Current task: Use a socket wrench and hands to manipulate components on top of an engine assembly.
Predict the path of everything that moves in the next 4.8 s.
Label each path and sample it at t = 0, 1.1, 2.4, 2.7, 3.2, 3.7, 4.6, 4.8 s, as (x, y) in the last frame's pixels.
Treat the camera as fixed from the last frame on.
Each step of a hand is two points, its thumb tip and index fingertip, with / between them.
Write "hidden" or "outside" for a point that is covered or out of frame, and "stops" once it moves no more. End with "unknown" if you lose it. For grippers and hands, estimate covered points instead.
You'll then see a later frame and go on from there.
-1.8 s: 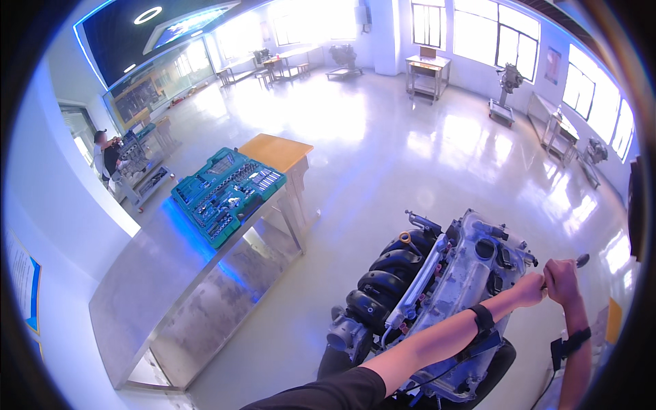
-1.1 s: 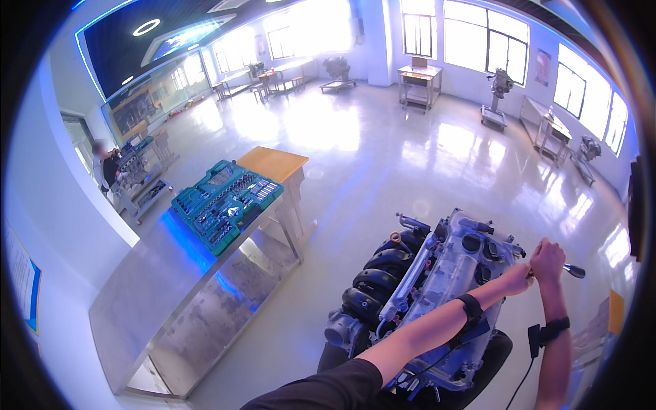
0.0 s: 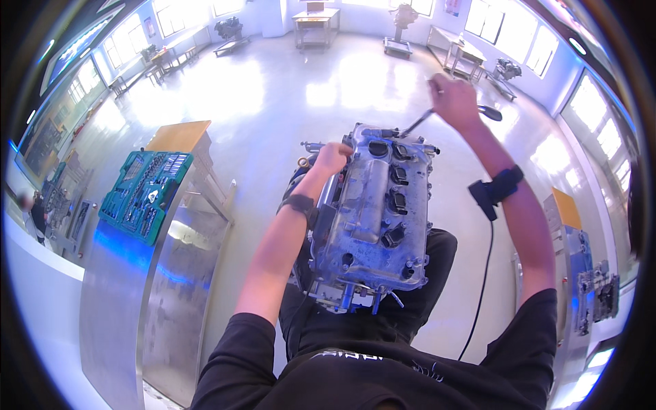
ratchet socket wrench with black handle: (459, 107) (395, 109) (389, 136) (392, 138) (376, 104) (388, 117) (374, 101) (371, 101)
left hand: (341, 153)/(352, 149) (338, 158)/(346, 147) (370, 124)/(367, 113) (366, 117)/(365, 116) (358, 125)/(354, 115) (355, 114)/(353, 108) (363, 128)/(357, 119) (360, 126)/(354, 116)
right hand: (431, 83)/(436, 84) (351, 110)/(358, 110) (356, 119)/(356, 118) (357, 117)/(356, 117) (348, 117)/(347, 115) (347, 117)/(347, 116) (349, 119)/(348, 118) (344, 120)/(343, 118)

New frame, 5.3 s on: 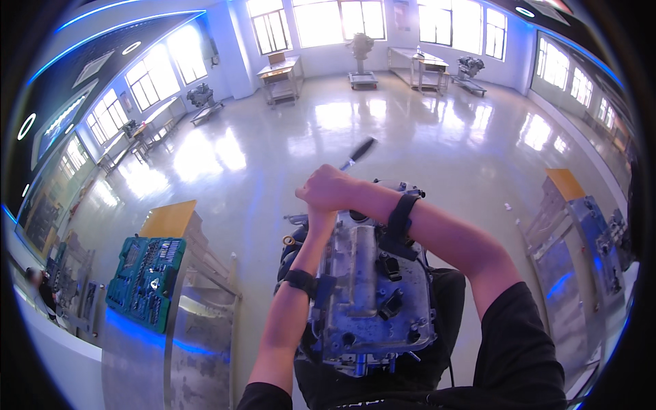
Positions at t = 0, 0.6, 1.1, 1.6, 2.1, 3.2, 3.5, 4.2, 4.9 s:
ratchet socket wrench with black handle: (346, 165) (359, 191) (362, 176) (340, 160) (373, 192) (330, 160) (354, 175) (333, 160) (335, 165)
left hand: (337, 190)/(327, 178) (337, 193)/(329, 181) (339, 192)/(336, 185) (338, 193)/(339, 191) (337, 189)/(331, 180) (342, 199)/(341, 196) (338, 199)/(337, 193) (343, 202)/(341, 200) (345, 197)/(338, 211)
right hand: (316, 194)/(315, 192) (317, 192)/(317, 190) (321, 194)/(320, 193) (318, 193)/(317, 192) (324, 196)/(323, 193) (319, 197)/(318, 193) (318, 197)/(316, 196) (313, 197)/(313, 194) (359, 221)/(360, 203)

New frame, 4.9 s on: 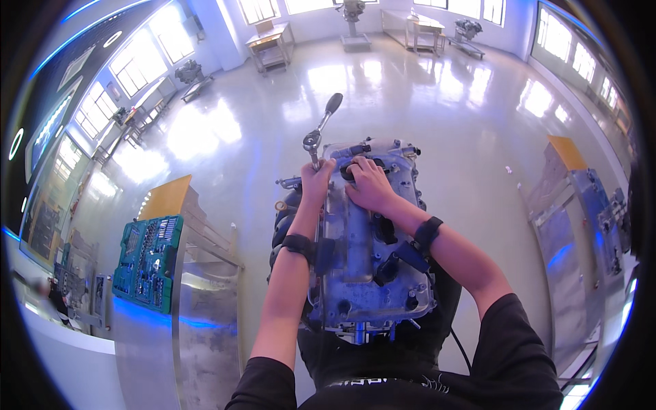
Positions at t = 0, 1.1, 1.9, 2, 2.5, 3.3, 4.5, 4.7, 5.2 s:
ratchet socket wrench with black handle: (321, 124) (313, 126) (318, 121) (316, 121) (337, 127) (272, 140) (334, 153) (323, 168) (279, 139)
left hand: (333, 156)/(326, 172) (320, 156)/(315, 174) (321, 145)/(317, 146) (321, 146)/(316, 146) (318, 149)/(309, 143) (304, 146)/(300, 143) (315, 148)/(311, 144) (312, 149)/(311, 147) (296, 146)/(313, 147)

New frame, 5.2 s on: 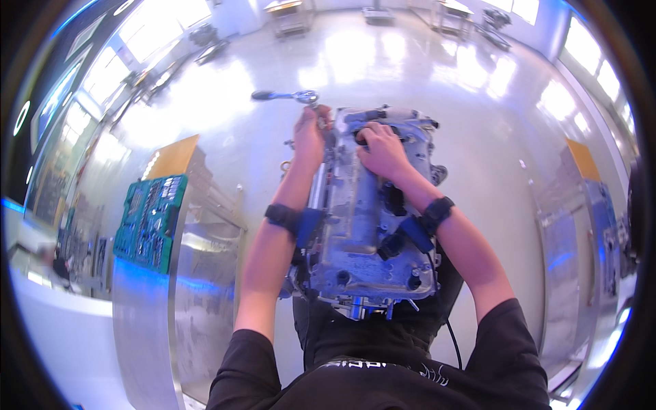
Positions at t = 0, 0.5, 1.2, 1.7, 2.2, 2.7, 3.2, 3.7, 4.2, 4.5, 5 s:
ratchet socket wrench with black handle: (286, 96) (339, 83) (331, 133) (273, 110) (339, 84) (293, 138) (330, 82) (281, 104) (318, 82) (318, 80) (333, 82)
left hand: (304, 104)/(322, 107) (337, 98)/(334, 101) (333, 112)/(330, 104) (312, 97)/(324, 97) (337, 113)/(338, 110) (324, 113)/(325, 112) (330, 106)/(334, 106) (324, 103)/(330, 107) (313, 107)/(317, 108) (319, 99)/(322, 102) (323, 88)/(323, 100)

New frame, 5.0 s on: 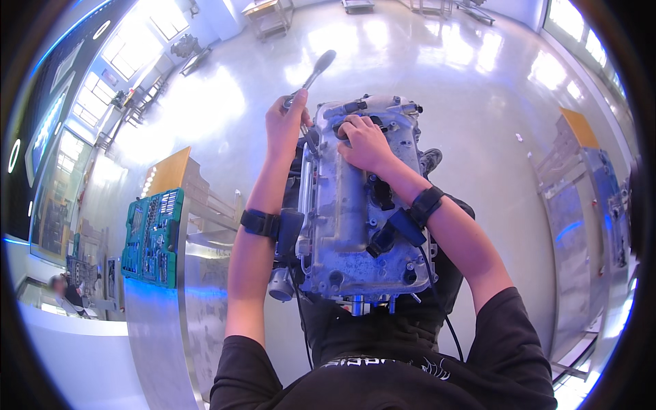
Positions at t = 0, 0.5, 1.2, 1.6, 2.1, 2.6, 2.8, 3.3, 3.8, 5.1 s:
ratchet socket wrench with black handle: (309, 82) (322, 131) (304, 110) (318, 93) (300, 149) (319, 82) (316, 80) (326, 83) (333, 122) (260, 144)
left hand: (299, 90)/(302, 101) (283, 87)/(306, 96) (289, 101)/(283, 88) (296, 95)/(288, 94) (276, 91)/(304, 111) (307, 106)/(309, 100) (311, 109)/(315, 108) (317, 127)/(314, 126) (313, 128)/(323, 131) (300, 125)/(291, 123)

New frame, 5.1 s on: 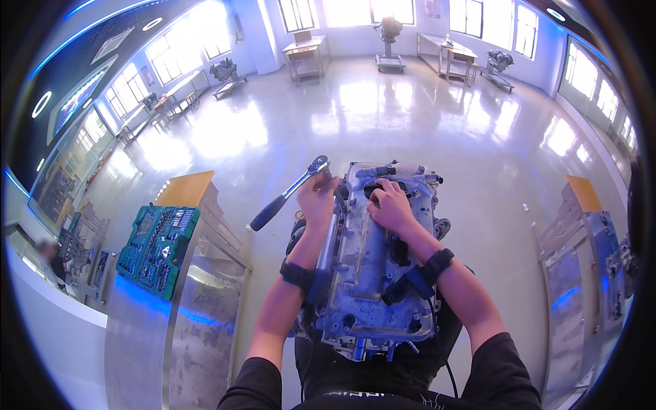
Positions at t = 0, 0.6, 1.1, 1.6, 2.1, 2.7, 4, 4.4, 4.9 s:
ratchet socket wrench with black handle: (296, 186) (304, 179) (303, 171) (302, 177) (302, 166) (313, 146) (340, 196) (335, 193) (320, 183)
left hand: (335, 177)/(328, 173) (341, 175)/(337, 171) (340, 171)/(340, 169) (338, 175)/(343, 173) (345, 179)/(349, 179) (346, 182)/(350, 184) (346, 187)/(350, 189) (348, 181)/(347, 189) (345, 178)/(348, 177)
right hand: (371, 202)/(376, 199) (371, 201)/(377, 198) (371, 197)/(376, 194) (318, 169)/(324, 157) (322, 166)/(327, 161) (329, 156)/(328, 155) (348, 185)/(342, 173) (343, 180)/(338, 172) (336, 178)/(325, 159)

